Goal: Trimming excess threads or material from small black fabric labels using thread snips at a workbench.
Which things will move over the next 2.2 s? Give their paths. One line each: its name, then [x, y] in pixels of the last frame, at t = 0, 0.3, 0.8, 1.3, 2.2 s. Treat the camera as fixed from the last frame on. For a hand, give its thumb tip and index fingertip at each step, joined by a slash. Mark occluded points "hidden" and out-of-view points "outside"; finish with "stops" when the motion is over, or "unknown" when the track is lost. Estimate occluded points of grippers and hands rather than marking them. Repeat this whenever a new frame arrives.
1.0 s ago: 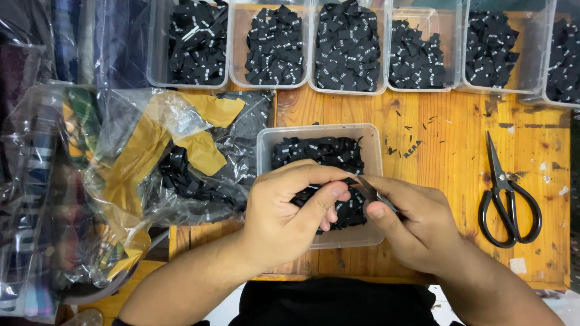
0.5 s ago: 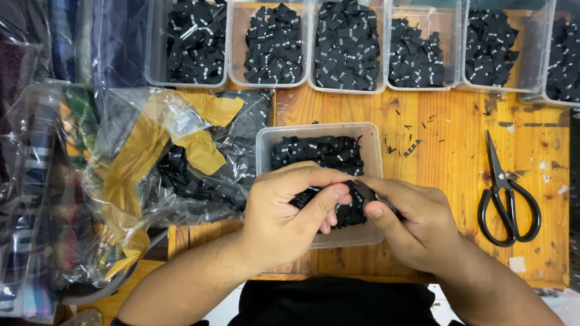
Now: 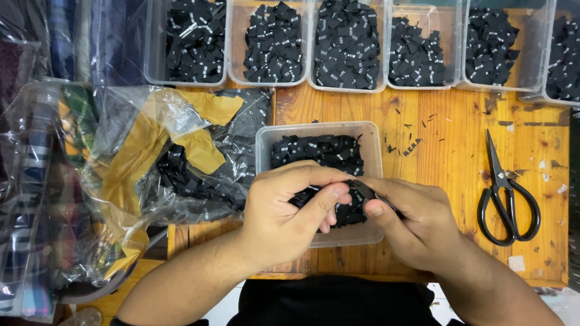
small metal thread snips: [375, 194] [376, 191] [388, 163] [385, 167] [380, 174]
black fabric label strip: hidden hidden hidden [189, 70] [301, 174]
left hand: [341, 185]/[351, 183] [341, 184]/[351, 181] [312, 165]/[314, 161] [193, 67]/[194, 60] [293, 147]/[335, 143]
right hand: [370, 206]/[353, 182] [376, 200]/[356, 180] [393, 177]/[370, 155] [392, 183]/[367, 164] [381, 193]/[362, 165]

